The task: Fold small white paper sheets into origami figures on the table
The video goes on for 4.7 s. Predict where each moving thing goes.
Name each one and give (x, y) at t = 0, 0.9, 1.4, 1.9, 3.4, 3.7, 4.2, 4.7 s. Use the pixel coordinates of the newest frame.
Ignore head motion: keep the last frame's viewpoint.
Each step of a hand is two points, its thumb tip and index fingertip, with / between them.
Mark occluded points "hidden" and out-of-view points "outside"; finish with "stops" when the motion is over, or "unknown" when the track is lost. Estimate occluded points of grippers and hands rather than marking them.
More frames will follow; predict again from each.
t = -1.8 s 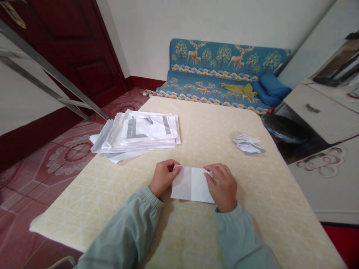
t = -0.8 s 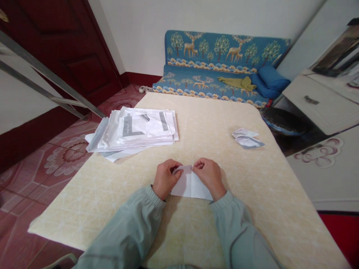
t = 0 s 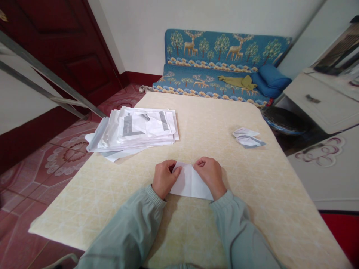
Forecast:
small white folded paper sheet: (191, 181) (192, 181) (193, 183) (194, 184) (197, 184) stops
left hand: (180, 168)/(181, 169) (180, 168)/(181, 168) (181, 175)/(187, 173) (184, 178)/(189, 179) (191, 191)/(193, 180) (192, 188)/(193, 174) (191, 186)/(195, 171) (190, 185)/(196, 173)

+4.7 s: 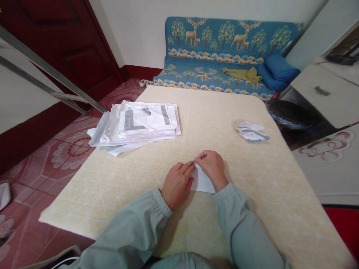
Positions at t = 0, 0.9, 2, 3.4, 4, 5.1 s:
small white folded paper sheet: (200, 179) (198, 177) (195, 178) (197, 176) (195, 173) (192, 175)
left hand: (192, 179)/(198, 167) (190, 176)/(197, 167) (191, 174)/(197, 169) (190, 176)/(194, 178) (182, 165)/(185, 159) (182, 168)/(181, 162)
right hand: (197, 158)/(198, 161) (204, 165)/(203, 166) (200, 169)/(196, 166) (205, 170)/(201, 164) (205, 163)/(212, 150) (195, 161)/(197, 163)

